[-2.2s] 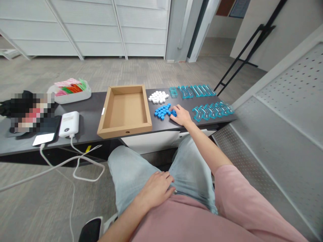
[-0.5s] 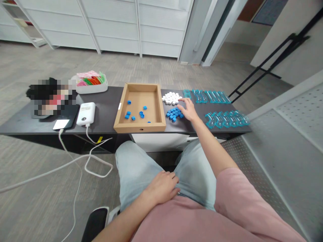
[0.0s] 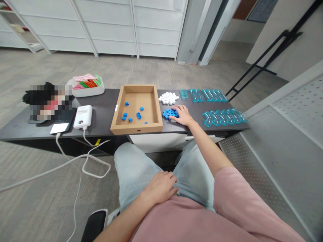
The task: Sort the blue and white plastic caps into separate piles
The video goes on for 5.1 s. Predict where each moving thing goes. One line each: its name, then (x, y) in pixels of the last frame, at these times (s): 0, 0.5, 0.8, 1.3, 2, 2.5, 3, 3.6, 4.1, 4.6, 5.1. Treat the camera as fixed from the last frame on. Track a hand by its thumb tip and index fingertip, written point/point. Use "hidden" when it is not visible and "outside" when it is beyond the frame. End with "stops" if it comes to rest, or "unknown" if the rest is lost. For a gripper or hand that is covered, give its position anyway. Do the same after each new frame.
handful of blue plastic caps: (174, 114) (175, 114) (176, 114) (177, 114) (178, 108) (143, 111) (140, 112) stops
handful of blue plastic caps: (167, 114) (167, 114) (167, 114) (167, 114) (167, 114) (167, 114) (167, 114) (166, 113) (167, 114) (170, 113) (175, 108)
right hand: (169, 117)/(170, 108) (169, 118)/(172, 113) (171, 116)/(172, 114) (172, 114)/(174, 113) (174, 108)/(177, 107) (142, 112)/(142, 109) (175, 105)/(176, 103) (163, 120)/(163, 104) (163, 120)/(161, 109) (166, 115)/(167, 113) (171, 109)/(171, 108)

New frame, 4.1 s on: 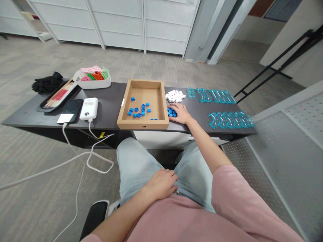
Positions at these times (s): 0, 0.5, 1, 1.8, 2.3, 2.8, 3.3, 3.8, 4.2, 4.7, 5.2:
handful of blue plastic caps: (172, 113) (175, 112) (181, 107) (153, 113) (153, 113) (153, 113) hidden hidden hidden hidden hidden
handful of blue plastic caps: hidden (169, 107) (169, 107) (169, 107) (170, 109) (170, 110) (177, 103) hidden hidden hidden hidden
left hand: (177, 188)/(177, 183) (178, 189)/(177, 184) (178, 189)/(177, 183) (177, 187)/(176, 181) (176, 187)/(176, 181) (176, 187)/(175, 182) (175, 185)/(173, 182) (169, 176)/(167, 174) (172, 179)/(169, 178) (167, 164)/(168, 160) unknown
right hand: (167, 118)/(167, 107) (172, 114)/(172, 111) (177, 107)/(177, 107) (165, 95)/(164, 97) (168, 116)/(166, 102) (167, 112)/(166, 108) (172, 101)/(173, 105) (157, 97)/(159, 101) (172, 110)/(172, 113) stops

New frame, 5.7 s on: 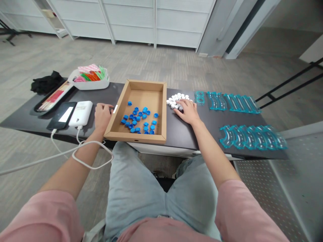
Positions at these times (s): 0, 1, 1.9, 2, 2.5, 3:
handful of white plastic caps: (180, 105) (179, 110) (180, 111) (180, 111) (185, 103) (134, 123)
right hand: (174, 109)/(175, 103) (175, 112)/(176, 109) (177, 113)/(178, 112) (177, 112)/(178, 112) (178, 104)/(177, 103) (134, 110)/(134, 108)

